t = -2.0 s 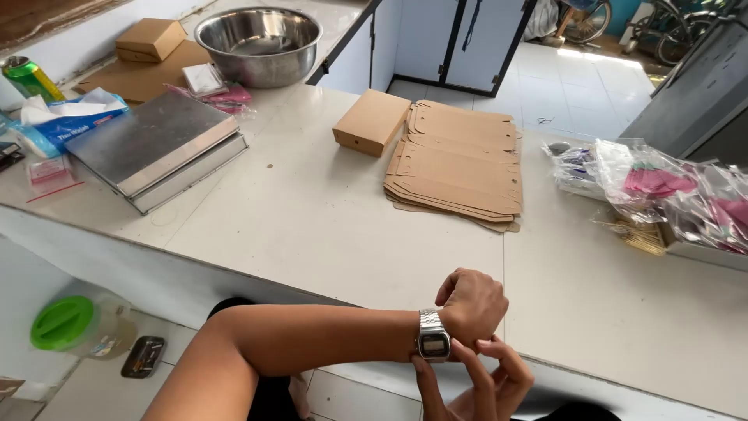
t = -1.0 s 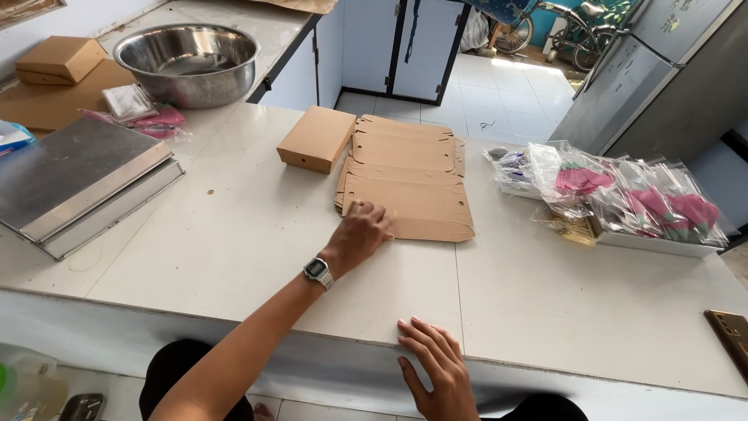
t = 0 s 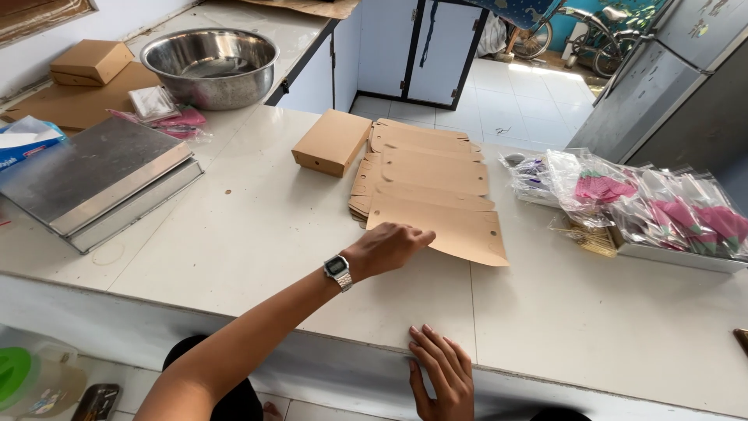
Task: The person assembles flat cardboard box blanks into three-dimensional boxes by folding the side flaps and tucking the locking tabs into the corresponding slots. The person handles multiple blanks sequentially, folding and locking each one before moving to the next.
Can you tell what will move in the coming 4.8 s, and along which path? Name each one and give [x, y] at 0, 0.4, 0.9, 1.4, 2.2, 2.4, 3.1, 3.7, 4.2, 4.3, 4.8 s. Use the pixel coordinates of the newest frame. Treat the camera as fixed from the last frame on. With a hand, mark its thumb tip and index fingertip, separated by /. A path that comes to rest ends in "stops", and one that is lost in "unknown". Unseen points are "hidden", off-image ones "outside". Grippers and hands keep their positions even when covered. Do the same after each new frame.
flat brown cardboard box blank: [432, 199] [403, 148] [426, 254] [430, 242] [433, 223] [434, 225] [448, 277] [415, 298] [416, 290] [420, 289] [427, 276]
assembled brown cardboard box: [332, 141] [332, 141] [332, 141] [317, 138] [320, 127] [320, 127] [317, 133] stops
left hand: [403, 240]/[413, 247] [369, 191]/[389, 170] [415, 345]/[426, 308] [348, 150]/[328, 161] [345, 149]/[345, 127] [352, 150]/[344, 127] [377, 353]/[383, 332] [397, 327]/[401, 327] [395, 324]/[401, 296] [394, 326]/[406, 302] [400, 338]/[399, 325]
right hand: [415, 362]/[407, 346] [414, 361]/[407, 346] [453, 331]/[449, 301] [476, 307]/[461, 314] [478, 302]/[467, 312] [477, 303]/[466, 312] [451, 375]/[449, 342] [456, 349]/[435, 321] [445, 338]/[433, 312] [436, 341]/[419, 309] [423, 348]/[437, 325]

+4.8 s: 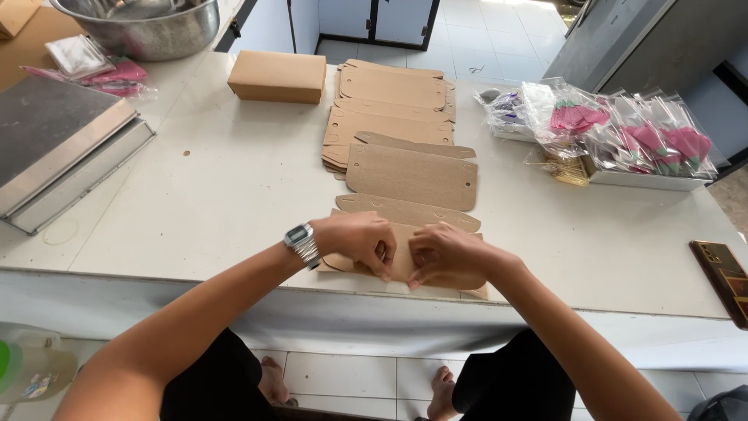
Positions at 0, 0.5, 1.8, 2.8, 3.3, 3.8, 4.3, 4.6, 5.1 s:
flat brown cardboard box blank: [407, 213] [407, 214] [398, 212] [398, 192] [410, 182] [392, 206] [407, 304] [409, 274] [400, 279]
left hand: [385, 282]/[384, 270] [361, 279]/[373, 276] [368, 306]/[347, 291] [315, 159]/[365, 179] [348, 166]/[358, 162] [374, 198]/[376, 146] [393, 227]/[361, 238] [383, 224]/[388, 223] [385, 225]/[387, 224]
right hand: [408, 289]/[420, 266] [436, 292]/[417, 281] [440, 281]/[445, 284] [449, 168]/[455, 156] [407, 230]/[411, 186] [446, 236]/[438, 192] [433, 242]/[420, 251] [414, 225]/[408, 223] [410, 236]/[409, 229]

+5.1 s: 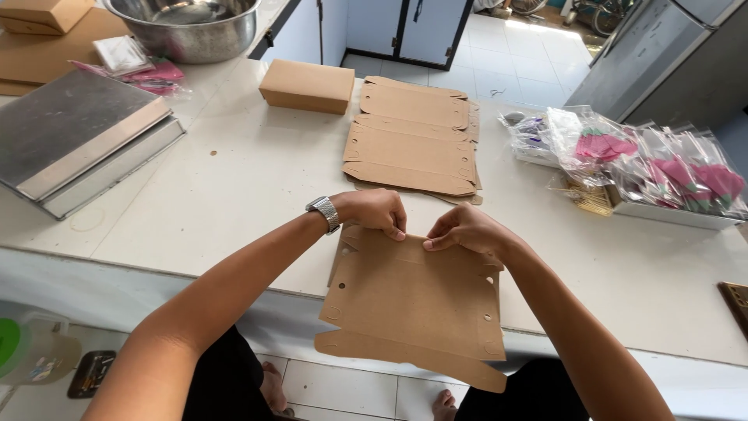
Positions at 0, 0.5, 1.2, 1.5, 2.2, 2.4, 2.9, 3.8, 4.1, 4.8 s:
flat brown cardboard box blank: [414, 295] [404, 291] [400, 258] [397, 259] [408, 285] [407, 286] [393, 293] [425, 176] [421, 135] [433, 127]
left hand: [402, 239]/[404, 238] [417, 234]/[414, 233] [402, 205]/[401, 203] [393, 201]/[396, 200] [398, 224]/[401, 222] [401, 227]/[403, 225] [399, 231]/[401, 231] [372, 144]/[379, 143] [369, 140]/[372, 137] [379, 150]/[382, 146]
right hand: [427, 252]/[426, 245] [422, 240]/[417, 238] [433, 212]/[435, 216] [439, 213]/[438, 219] [428, 231]/[424, 234] [423, 234]/[425, 237] [415, 238]/[411, 241] [582, 144]/[557, 136] [524, 141]/[489, 139] [485, 149]/[478, 130]

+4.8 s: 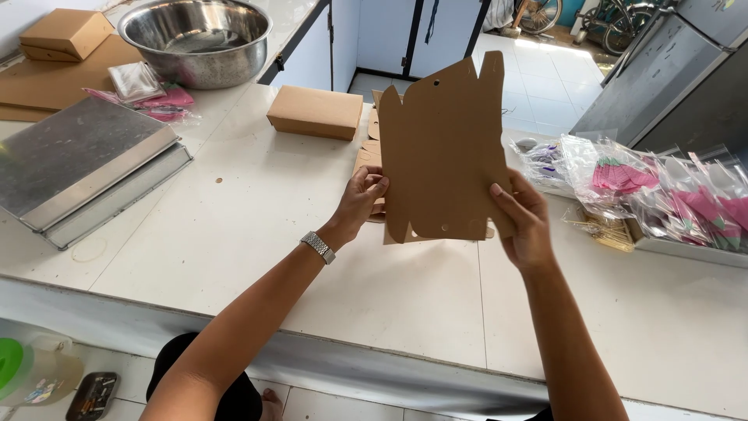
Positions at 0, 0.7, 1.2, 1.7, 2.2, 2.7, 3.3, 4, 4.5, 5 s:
flat brown cardboard box blank: [443, 158] [391, 274] [410, 267] [411, 272] [412, 265] [413, 262] [412, 261] [414, 259] [412, 264] [409, 269]
left hand: [387, 180]/[390, 175] [322, 260]/[309, 216] [405, 373]/[397, 346] [373, 361]/[383, 350] [373, 330]/[383, 348] [385, 333]/[388, 318] [380, 352]/[395, 342] [402, 352]/[387, 318] [364, 348]/[362, 317] [356, 359]/[359, 357]
right hand: [497, 184]/[490, 163] [449, 390]/[422, 365] [445, 356]/[437, 345] [434, 372]/[433, 368] [439, 354]/[427, 348] [434, 345]/[426, 341] [430, 346]/[431, 340] [417, 357]/[436, 324] [461, 357]/[476, 330] [461, 377]/[462, 370]

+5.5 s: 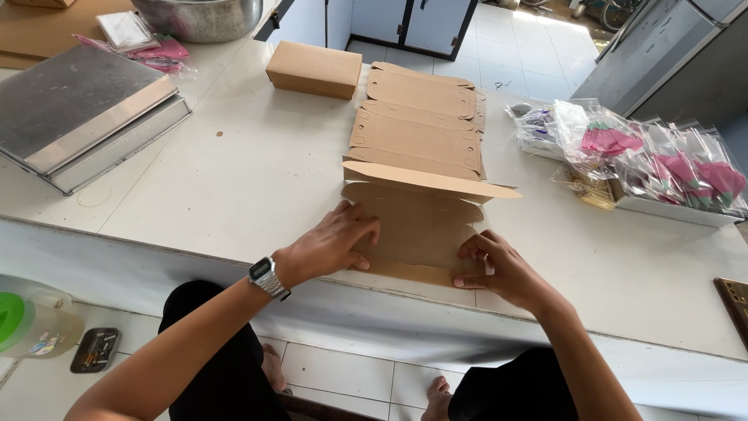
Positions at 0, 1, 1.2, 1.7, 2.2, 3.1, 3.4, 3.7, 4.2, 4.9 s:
flat brown cardboard box blank: [414, 208] [413, 210] [413, 214] [423, 232] [438, 153] [426, 152] [422, 154] [410, 247] [411, 257] [416, 218]
left hand: [366, 268]/[368, 245] [404, 316]/[410, 275] [408, 260]/[406, 233] [390, 190]/[420, 233] [393, 179]/[397, 167] [367, 171]/[384, 164] [369, 155]/[389, 145] [318, 256]/[382, 234] [343, 273]/[374, 266] [380, 239]/[344, 166]
right hand: [458, 283]/[462, 264] [415, 304]/[424, 272] [413, 294]/[428, 273] [481, 251]/[495, 258] [488, 164]/[543, 127] [472, 188]/[458, 180] [476, 184]/[461, 167] [468, 284]/[448, 259] [469, 310]/[452, 284] [457, 257]/[517, 217]

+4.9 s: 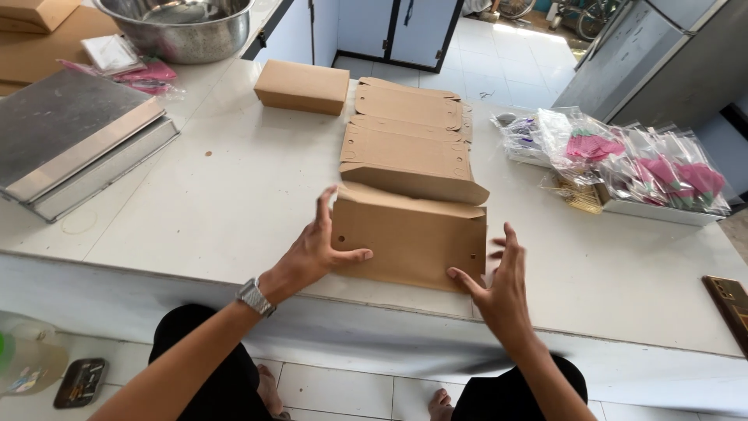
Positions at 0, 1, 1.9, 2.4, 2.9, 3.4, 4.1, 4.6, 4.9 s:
left hand: [374, 257]/[334, 184] [430, 337]/[408, 273] [415, 329]/[406, 285] [380, 306]/[416, 283] [379, 312]/[417, 284] [372, 309]/[393, 282] [374, 313]/[387, 282] [400, 331]/[411, 283] [396, 320]/[395, 277]
right hand: [452, 271]/[509, 228] [420, 334]/[416, 279] [410, 328]/[414, 288] [414, 319]/[429, 286] [417, 317]/[431, 287] [424, 324]/[440, 286] [423, 317]/[441, 289] [392, 331]/[421, 286] [409, 328]/[425, 288]

